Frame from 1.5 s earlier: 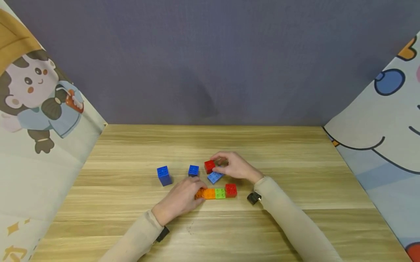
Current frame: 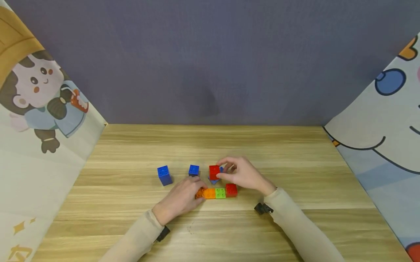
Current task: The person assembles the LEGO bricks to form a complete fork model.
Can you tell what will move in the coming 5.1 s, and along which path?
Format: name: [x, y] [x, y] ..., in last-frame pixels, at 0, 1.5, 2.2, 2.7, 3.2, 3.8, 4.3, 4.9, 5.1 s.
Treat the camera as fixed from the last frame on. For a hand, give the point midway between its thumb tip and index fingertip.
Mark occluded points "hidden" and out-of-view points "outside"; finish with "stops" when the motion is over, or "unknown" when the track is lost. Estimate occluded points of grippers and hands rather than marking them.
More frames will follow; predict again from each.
red square LEGO brick: [215, 172] [216, 189] stops
right hand: [218, 173] [220, 192] stops

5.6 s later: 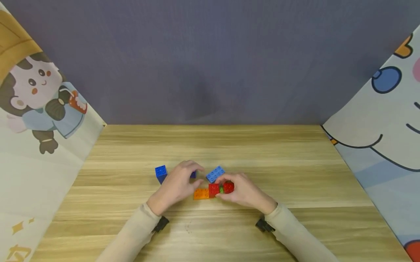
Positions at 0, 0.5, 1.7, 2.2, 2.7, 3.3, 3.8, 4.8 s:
blue square LEGO brick: [193, 174] [193, 174] [192, 172] [192, 175] [193, 180] [195, 184] [197, 188] [199, 191]
left hand: [205, 178] [198, 170] [196, 173] [196, 176] [197, 181] [200, 187] [202, 189] [203, 194]

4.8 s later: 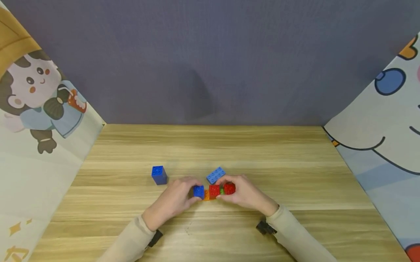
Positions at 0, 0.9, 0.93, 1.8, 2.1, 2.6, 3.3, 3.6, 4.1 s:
red square LEGO brick: [215, 191] [215, 191] [215, 191] [215, 191] [215, 191] [214, 190] [215, 184] stops
blue square LEGO brick: [199, 192] [199, 192] [199, 192] [199, 192] [199, 192] [199, 191] [197, 182] stops
light blue flat LEGO plate: [216, 175] [216, 175] [216, 175] [215, 173] [214, 171] [211, 164] [210, 180] [216, 199] [212, 203]
orange flat LEGO plate: [207, 195] [207, 195] [207, 195] [207, 195] [207, 195] [206, 194] [207, 187] stops
lime green LEGO plate with red brick: [226, 190] [226, 190] [226, 190] [226, 190] [226, 190] [226, 190] [228, 181] stops
left hand: [203, 195] [207, 179] [208, 178] [215, 176] [214, 173] [211, 166] [208, 183] [213, 202] [210, 206]
right hand: [218, 194] [218, 194] [218, 194] [217, 194] [217, 194] [217, 194] [220, 185] stops

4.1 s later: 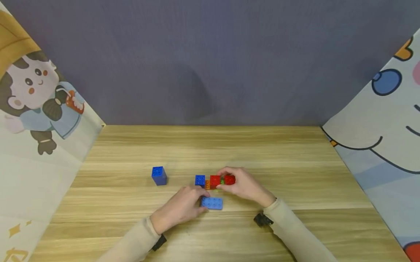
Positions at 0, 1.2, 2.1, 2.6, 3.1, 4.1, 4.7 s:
red square LEGO brick: [215, 181] [215, 178] [216, 178] [218, 178] [217, 178] [215, 188] [215, 192]
blue square LEGO brick: [200, 180] [200, 178] [202, 178] [203, 178] [201, 178] [198, 188] [199, 192]
orange flat LEGO plate: [207, 185] [208, 181] [208, 182] [210, 182] [209, 183] [206, 192] [207, 196]
lime green LEGO plate with red brick: [226, 181] [226, 178] [228, 178] [229, 178] [229, 179] [227, 188] [228, 191]
left hand: [211, 206] [212, 201] [208, 201] [206, 201] [201, 200] [201, 189] [202, 195]
right hand: [218, 183] [218, 180] [219, 180] [221, 181] [220, 181] [218, 191] [218, 195]

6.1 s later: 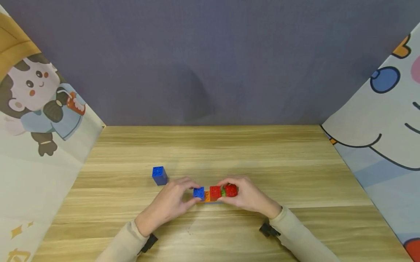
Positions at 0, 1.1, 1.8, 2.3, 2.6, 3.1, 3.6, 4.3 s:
red square LEGO brick: [215, 193] [218, 193] [218, 194] [218, 194] [217, 193] [216, 193] [217, 188] [230, 172]
blue square LEGO brick: [199, 194] [202, 194] [202, 195] [202, 196] [201, 196] [200, 195] [202, 190] [214, 171]
light blue flat LEGO plate: [214, 202] [216, 202] [216, 202] hidden hidden hidden [215, 199] [227, 182]
orange flat LEGO plate: [207, 196] [210, 194] [210, 194] [209, 195] [209, 196] [209, 196] [210, 193] [222, 175]
lime green LEGO plate with red brick: [228, 191] [230, 193] [230, 193] [230, 193] [229, 191] [228, 191] [230, 187] [242, 172]
left hand: [202, 197] [220, 196] [220, 196] [220, 197] [219, 197] [213, 196] [206, 192] [201, 189]
right hand: [218, 196] [224, 201] [224, 200] [223, 201] [221, 196] [218, 197] [220, 192] [232, 174]

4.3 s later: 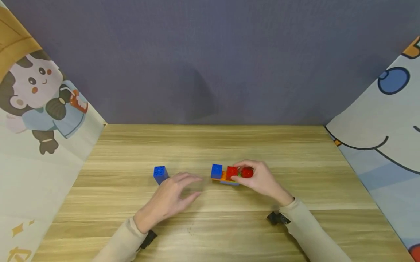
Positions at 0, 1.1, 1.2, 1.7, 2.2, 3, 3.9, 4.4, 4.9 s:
red square LEGO brick: [232, 172] [241, 167] stops
blue square LEGO brick: [217, 171] [226, 164] stops
light blue flat LEGO plate: [229, 183] [237, 177] stops
tall blue LEGO brick stack: [160, 174] [160, 174] [160, 174] [160, 174] [161, 177] [161, 176] [176, 177] [196, 181] [207, 182]
orange flat LEGO plate: [224, 176] [232, 170] stops
lime green LEGO plate with red brick: [244, 173] [251, 169] stops
left hand: [202, 189] [181, 178] [178, 176] [161, 169] [157, 173] [158, 174] [175, 175] [195, 179] [207, 180]
right hand: [234, 175] [243, 168] stops

